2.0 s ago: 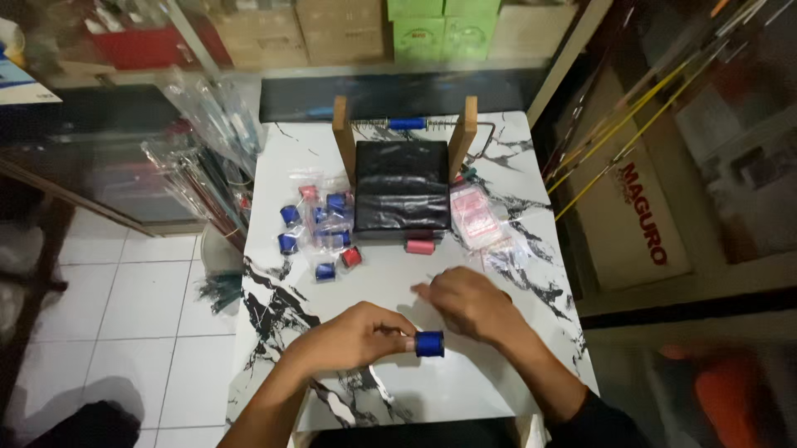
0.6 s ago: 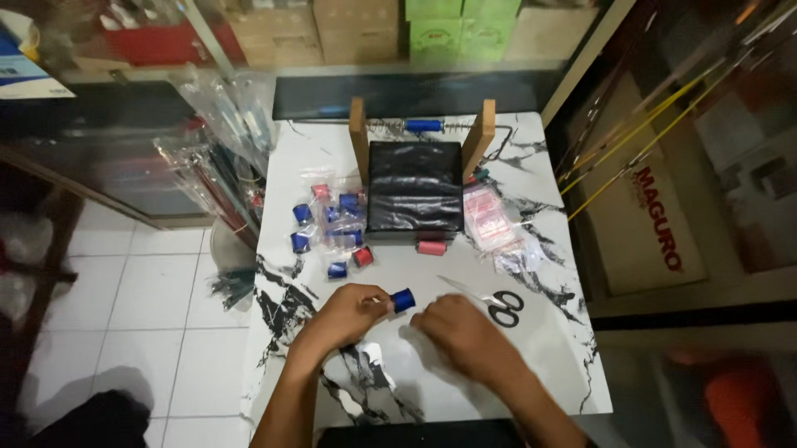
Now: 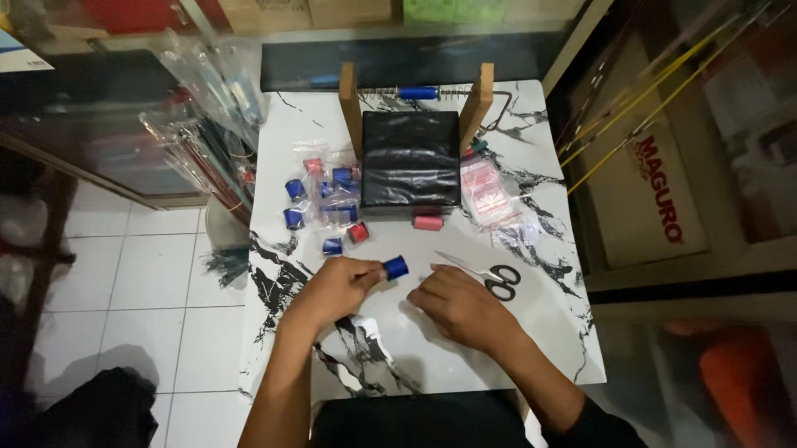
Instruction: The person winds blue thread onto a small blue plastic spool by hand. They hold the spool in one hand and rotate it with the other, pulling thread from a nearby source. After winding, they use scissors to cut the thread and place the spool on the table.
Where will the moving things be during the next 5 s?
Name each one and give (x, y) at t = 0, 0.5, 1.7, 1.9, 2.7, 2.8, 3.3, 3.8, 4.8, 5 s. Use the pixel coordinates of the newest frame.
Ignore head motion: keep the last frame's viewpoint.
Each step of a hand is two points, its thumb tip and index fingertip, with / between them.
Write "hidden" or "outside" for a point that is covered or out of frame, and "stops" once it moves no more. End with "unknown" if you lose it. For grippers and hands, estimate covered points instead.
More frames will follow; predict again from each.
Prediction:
small spool of blue thread: (395, 268) (409, 279) (428, 289) (402, 262) (420, 307) (431, 318) (420, 302) (403, 266) (434, 332) (405, 281)
left hand: (381, 277)/(392, 272) (392, 288)/(402, 279) (401, 295)/(412, 288) (385, 267)/(397, 261) (399, 309)/(408, 303) (411, 315)/(426, 310) (402, 304)/(410, 304) (391, 276)/(396, 271) (408, 335)/(424, 328) (390, 294)/(399, 288)
right hand: (419, 302)/(413, 302) (429, 286)/(424, 283) (438, 268)/(417, 262) (421, 307)/(412, 307) (437, 286)/(424, 286) (443, 272)/(429, 270) (429, 305)/(423, 305) (422, 315)/(412, 309) (447, 264)/(429, 254) (424, 310)/(416, 306)

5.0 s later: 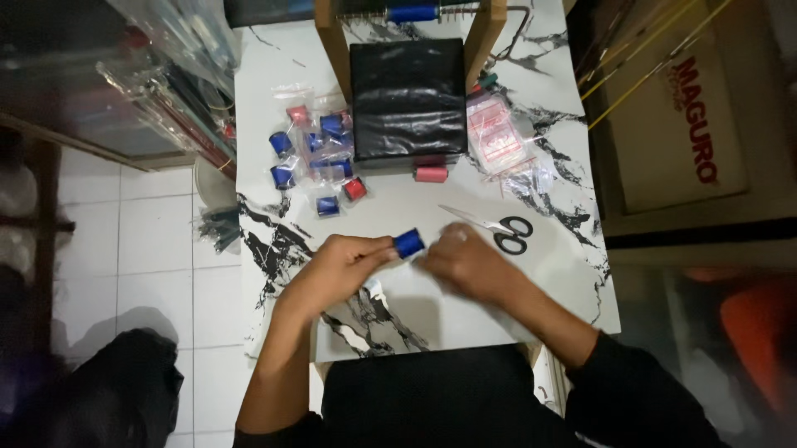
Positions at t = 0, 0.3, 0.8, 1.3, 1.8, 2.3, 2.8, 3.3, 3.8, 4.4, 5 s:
small spool of blue thread: (408, 243) (423, 271) (398, 238) (386, 232) (394, 228) (433, 293) (407, 264) (392, 263) (428, 292) (415, 262) (409, 251)
left hand: (392, 259)/(402, 250) (400, 279)/(407, 272) (385, 249)/(391, 245) (375, 249)/(376, 236) (375, 249)/(384, 234) (413, 296)/(423, 291) (388, 276)/(395, 269) (382, 277)/(385, 265) (404, 302)/(409, 298) (396, 272)/(402, 265) (393, 267)/(399, 259)
right hand: (430, 270)/(421, 266) (445, 250)/(421, 243) (419, 273)/(414, 270) (414, 277)/(400, 275) (420, 251)/(414, 256) (432, 228)/(429, 229) (433, 265)/(431, 270) (418, 303)/(421, 302) (439, 248)/(427, 245) (432, 255)/(418, 252) (425, 290)/(424, 292)

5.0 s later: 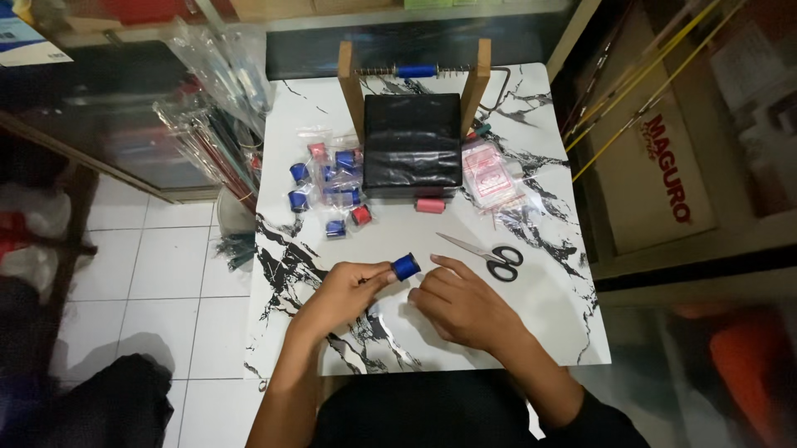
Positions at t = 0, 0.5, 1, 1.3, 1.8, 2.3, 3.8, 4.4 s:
small spool of blue thread: (405, 266) (430, 302) (434, 303) (421, 280) (428, 263) (430, 275) (407, 248) (414, 268)
left hand: (389, 279)/(395, 274) (412, 311)/(422, 299) (415, 311)/(428, 299) (408, 289)/(417, 279) (409, 273)/(418, 264) (409, 280)/(422, 275) (389, 255)/(399, 252) (390, 277)/(401, 277)
right hand: (417, 300)/(416, 301) (436, 269)/(427, 268) (442, 301)/(443, 297) (428, 315)/(434, 318) (439, 264)/(429, 254) (433, 227)/(417, 223) (428, 296)/(425, 298) (448, 291)/(459, 300)

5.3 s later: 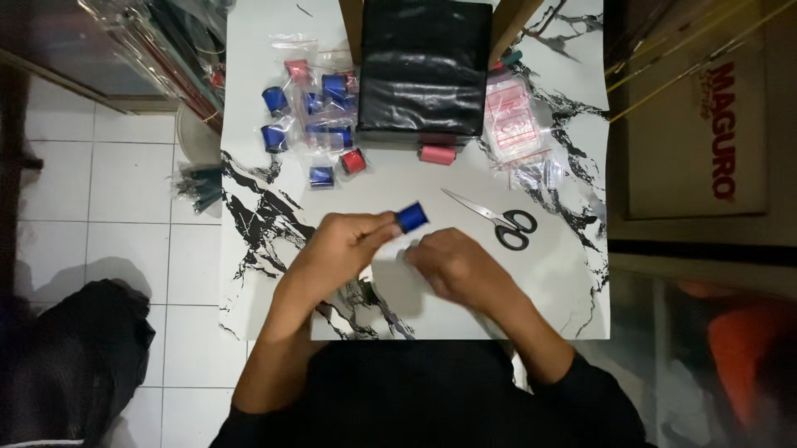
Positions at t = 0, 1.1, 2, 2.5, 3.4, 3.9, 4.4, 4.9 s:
small spool of blue thread: (411, 218) (431, 256) (398, 209) (379, 200) (348, 234) (392, 241) (406, 241) (423, 246)
left hand: (397, 230)/(407, 222) (408, 271)/(420, 252) (383, 225)/(390, 219) (365, 213)/(374, 213) (328, 265)/(340, 252) (372, 256)/(383, 252) (385, 251)/(393, 251) (404, 249)/(411, 253)
right hand: (416, 260)/(410, 265) (435, 220)/(424, 214) (420, 241)/(419, 233) (428, 227)/(424, 219) (366, 232)/(361, 232) (417, 253)/(413, 257) (436, 268)/(433, 268) (450, 279)/(447, 282)

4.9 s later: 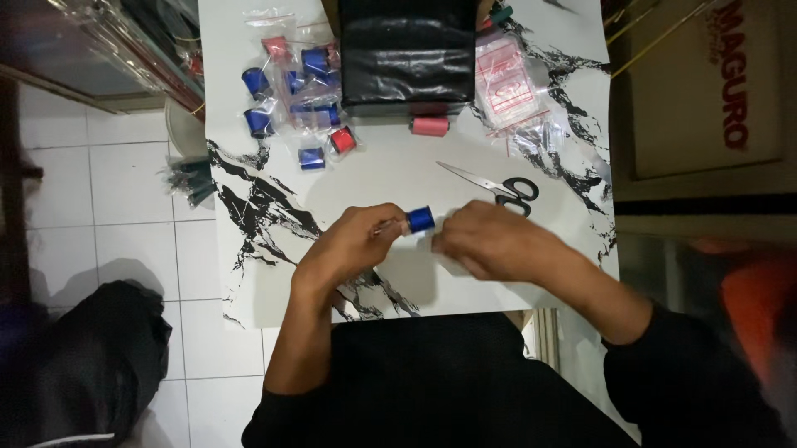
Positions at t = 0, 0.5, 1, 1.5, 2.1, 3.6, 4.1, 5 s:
small spool of blue thread: (420, 220) (421, 219) (413, 202) (407, 208) (406, 224) (405, 217) (408, 208) (431, 225)
left hand: (400, 225)/(408, 229) (399, 228)/(410, 232) (394, 213)/(403, 215) (385, 218)/(393, 221) (384, 233)/(397, 235) (386, 226)/(394, 226) (393, 223)/(396, 220) (406, 235)/(420, 233)
right hand: (449, 252)/(446, 255) (442, 248)/(450, 251) (436, 242)/(434, 245) (432, 252)/(429, 255) (437, 241)/(447, 253) (428, 255)/(430, 258) (427, 253)/(428, 251) (448, 225)/(438, 209)

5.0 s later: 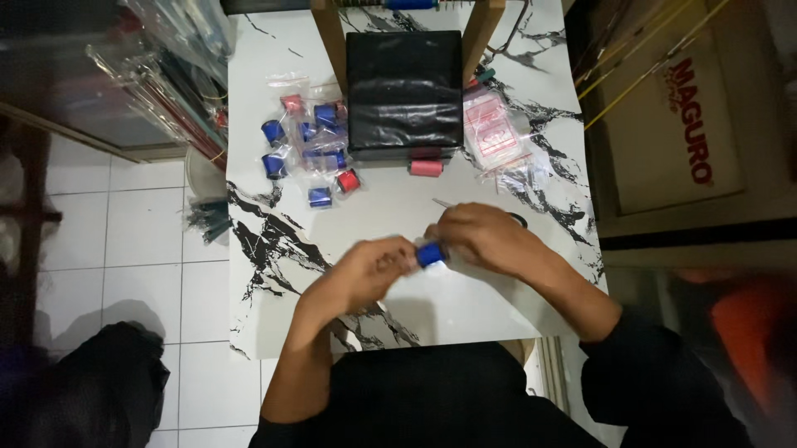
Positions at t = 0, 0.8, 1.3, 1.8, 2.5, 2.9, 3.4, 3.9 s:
small spool of blue thread: (430, 254) (411, 241) (410, 244) (413, 252) (418, 276) (392, 253) (401, 244) (404, 237)
left hand: (407, 263)/(420, 262) (394, 250)/(400, 253) (390, 251)/(398, 255) (397, 259)/(402, 263) (393, 288)/(407, 282) (375, 266)/(383, 260) (390, 259)/(394, 254) (388, 256)/(397, 242)
right hand: (446, 254)/(437, 240) (435, 271)/(436, 276) (433, 277)/(436, 283) (430, 288)/(430, 294) (437, 261)/(423, 266) (416, 282)/(419, 288) (420, 279)/(420, 285) (428, 266)/(430, 273)

